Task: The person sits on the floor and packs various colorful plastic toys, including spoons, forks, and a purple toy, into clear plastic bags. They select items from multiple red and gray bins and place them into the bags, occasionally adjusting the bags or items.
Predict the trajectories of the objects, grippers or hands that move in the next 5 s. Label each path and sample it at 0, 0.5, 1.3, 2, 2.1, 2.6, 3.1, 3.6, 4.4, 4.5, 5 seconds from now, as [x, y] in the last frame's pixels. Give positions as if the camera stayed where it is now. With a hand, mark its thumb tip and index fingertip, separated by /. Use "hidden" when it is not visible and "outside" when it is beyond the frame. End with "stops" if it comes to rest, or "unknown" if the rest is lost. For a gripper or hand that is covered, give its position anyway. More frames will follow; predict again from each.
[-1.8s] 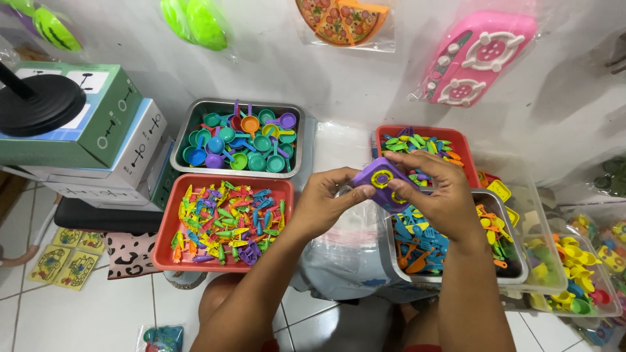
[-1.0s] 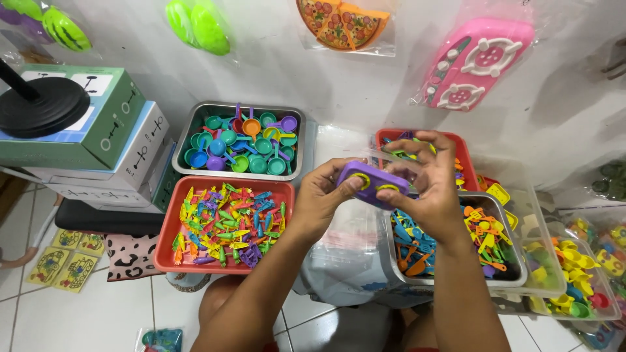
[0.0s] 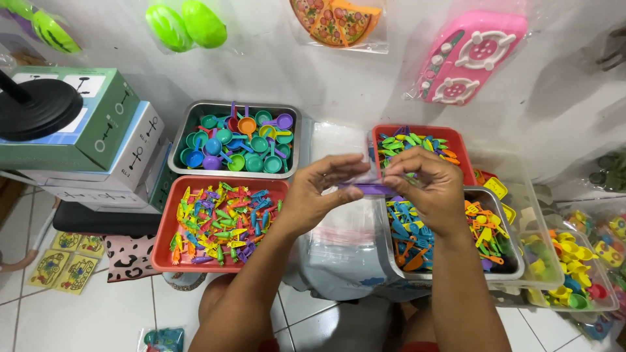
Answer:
purple toy stove: [370, 189] [360, 183] [354, 216] [357, 195] [357, 190] [352, 209] [342, 205] [343, 205] [346, 200] [345, 195] [349, 201]
clear plastic bag: [370, 179] [374, 180] [357, 200] [360, 173] [359, 176] [349, 187] [345, 185] [344, 183] [344, 173] stops
left hand: [365, 195]/[361, 158] [363, 192]/[361, 168] [360, 192]/[366, 183] [356, 180]/[354, 172] [357, 182]/[356, 171] [353, 183]/[357, 162] [338, 170]/[346, 159] [340, 168]/[349, 156] [350, 164]/[355, 166] [348, 164]/[353, 167] [353, 167]/[360, 170]
right hand: [384, 179]/[389, 175] [380, 185]/[384, 174] [405, 159]/[406, 152] [373, 184]/[370, 179] [375, 184]/[374, 174] [365, 194]/[363, 189] [355, 212]/[352, 184] [424, 204]/[428, 192] [438, 185]/[448, 167] [443, 190]/[448, 178] [415, 215]/[417, 211]

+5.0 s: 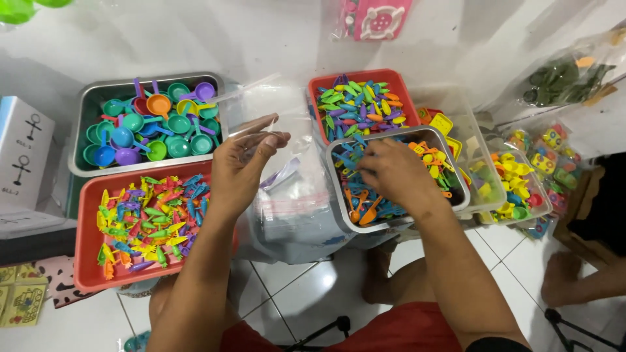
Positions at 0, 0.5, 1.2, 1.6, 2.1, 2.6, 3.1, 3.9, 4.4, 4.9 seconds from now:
purple toy stove: [280, 177] [277, 177] [281, 178] [281, 180] [285, 203] [278, 200] [273, 212] [280, 212] hidden hidden
clear plastic bag: [272, 145] [273, 149] [278, 148] [278, 149] [280, 159] [277, 161] [274, 168] [281, 174] [274, 180] [302, 181]
yellow toy utensil set: hidden [378, 150] [388, 143] [397, 134] [348, 176] [322, 144] [324, 149] [305, 159] [330, 122] [349, 153]
left hand: [277, 137]/[286, 139] [280, 139]/[288, 141] [281, 142]/[289, 142] [279, 140]/[289, 136] [290, 151]/[294, 136] [273, 144]/[283, 135] [271, 143]/[283, 136] [282, 149]/[284, 135] [279, 151]/[281, 133] [315, 188]/[315, 166]
right hand: [363, 175]/[364, 170] [400, 151]/[389, 139] [403, 140]/[400, 138] [416, 125]/[414, 117] [362, 157]/[359, 152] [344, 138]/[343, 123] [348, 139]/[348, 127] [329, 141]/[318, 111] [358, 115]/[358, 109] [381, 152]/[389, 139]

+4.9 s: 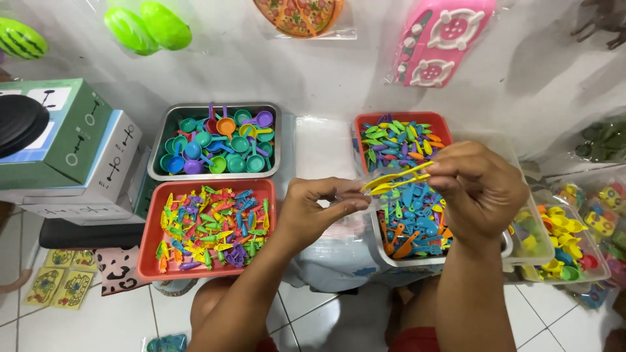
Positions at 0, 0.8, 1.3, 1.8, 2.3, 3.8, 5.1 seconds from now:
clear plastic bag: [350, 199] [349, 202] [350, 209] [351, 211] [337, 201] [337, 194] [345, 198]
yellow toy utensil set: [396, 179] [378, 179] [365, 186] [354, 184] [344, 167] [345, 179] [357, 170]
left hand: [361, 207]/[363, 187] [359, 205]/[360, 183] [362, 205]/[363, 187] [357, 201]/[361, 190] [344, 185]/[346, 174] [333, 174]/[334, 155] [349, 206]/[354, 189]
right hand: [426, 180]/[434, 170] [402, 167]/[401, 164] [387, 172]/[384, 171] [368, 178]/[368, 176] [377, 169]/[372, 167] [361, 179]/[358, 159] [381, 162]/[378, 151]

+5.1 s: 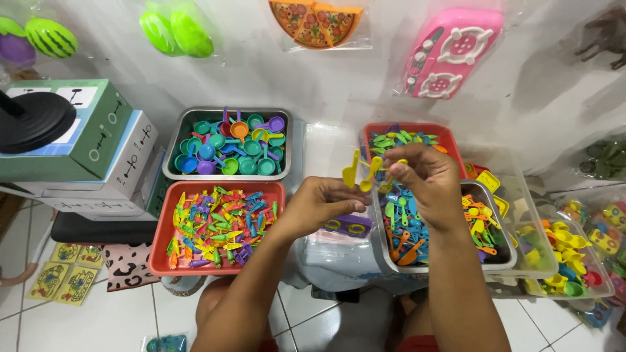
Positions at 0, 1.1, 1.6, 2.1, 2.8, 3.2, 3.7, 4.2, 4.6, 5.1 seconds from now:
purple toy stove: [346, 226] [344, 229] [351, 219] [348, 219] [346, 220] [350, 213] [348, 214] [347, 217] [344, 213] [344, 212]
clear plastic bag: [356, 200] [370, 191] [383, 171] [379, 175] [374, 185] [373, 181] stops
yellow toy utensil set: [370, 173] [366, 188] [372, 177] [370, 178] [370, 185] [370, 183] [363, 182] [369, 181] [365, 182] [359, 179]
left hand: [360, 208]/[366, 193] [360, 206]/[364, 197] [360, 217]/[366, 199] [355, 215]/[362, 197] [354, 213]/[359, 201] [360, 213]/[361, 196] [352, 198]/[357, 189] [356, 215]/[359, 192] stops
right hand: [393, 166]/[391, 156] [377, 177]/[378, 173] [387, 163]/[387, 161] [396, 161]/[397, 156] [371, 186]/[371, 164] [368, 168]/[370, 161] [365, 163]/[366, 155] [384, 164]/[389, 156] [388, 180]/[392, 167] [394, 159]/[395, 153]

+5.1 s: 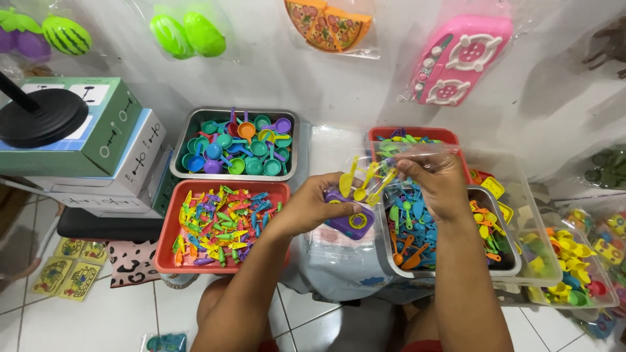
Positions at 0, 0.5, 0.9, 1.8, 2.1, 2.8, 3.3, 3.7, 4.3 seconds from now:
purple toy stove: [349, 214] [349, 214] [348, 212] [357, 212] [356, 213] [358, 212] [364, 208] stops
clear plastic bag: [377, 182] [376, 182] [373, 182] [378, 181] [381, 185] [383, 177] [386, 178] [387, 183] [390, 178]
yellow toy utensil set: [364, 183] [363, 183] [361, 185] [366, 187] [361, 194] [360, 195] [364, 192] [366, 201] [368, 198]
left hand: [358, 214]/[359, 193] [358, 216]/[360, 191] [357, 216]/[359, 192] [366, 210]/[356, 188] [361, 200]/[356, 188] [361, 198]/[360, 189] [363, 198]/[368, 185] stops
right hand: [399, 163]/[400, 157] [391, 174]/[394, 168] [378, 180]/[376, 162] [369, 179]/[375, 161] [377, 171]/[378, 171] [378, 176]/[382, 168] [376, 177]/[379, 169] [376, 187]/[378, 183] [379, 181]/[374, 174]

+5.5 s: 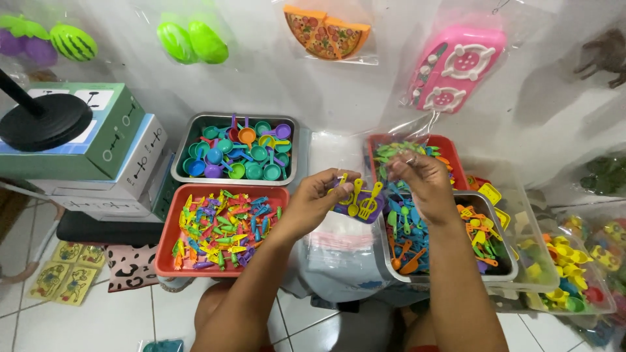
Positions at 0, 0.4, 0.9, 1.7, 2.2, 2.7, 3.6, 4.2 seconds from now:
purple toy stove: [358, 202] [358, 203] [361, 213] [336, 220] [347, 229] [341, 224] [327, 212] [334, 209]
clear plastic bag: [383, 176] [368, 176] [380, 184] [341, 199] [345, 223] [340, 211] [329, 184] [334, 184]
yellow toy utensil set: [357, 198] [353, 199] [365, 211] [334, 218] hidden hidden [328, 212] [336, 207]
blue toy pan: [214, 156] [214, 156] [214, 156] [214, 156] [214, 156] [218, 142] [390, 183] [358, 189]
left hand: [349, 187]/[357, 177] [358, 197]/[360, 182] [365, 226]/[366, 190] [332, 195]/[337, 189] [337, 223]/[338, 218] [330, 211]/[330, 216] [331, 175]/[337, 166] [333, 166]/[340, 161]
right hand: [397, 165]/[392, 171] [368, 188]/[370, 182] [393, 168]/[386, 157] [384, 176]/[384, 148] [248, 153]/[246, 146] [227, 153]/[216, 135] [393, 176]/[387, 171] [359, 182]/[357, 178]

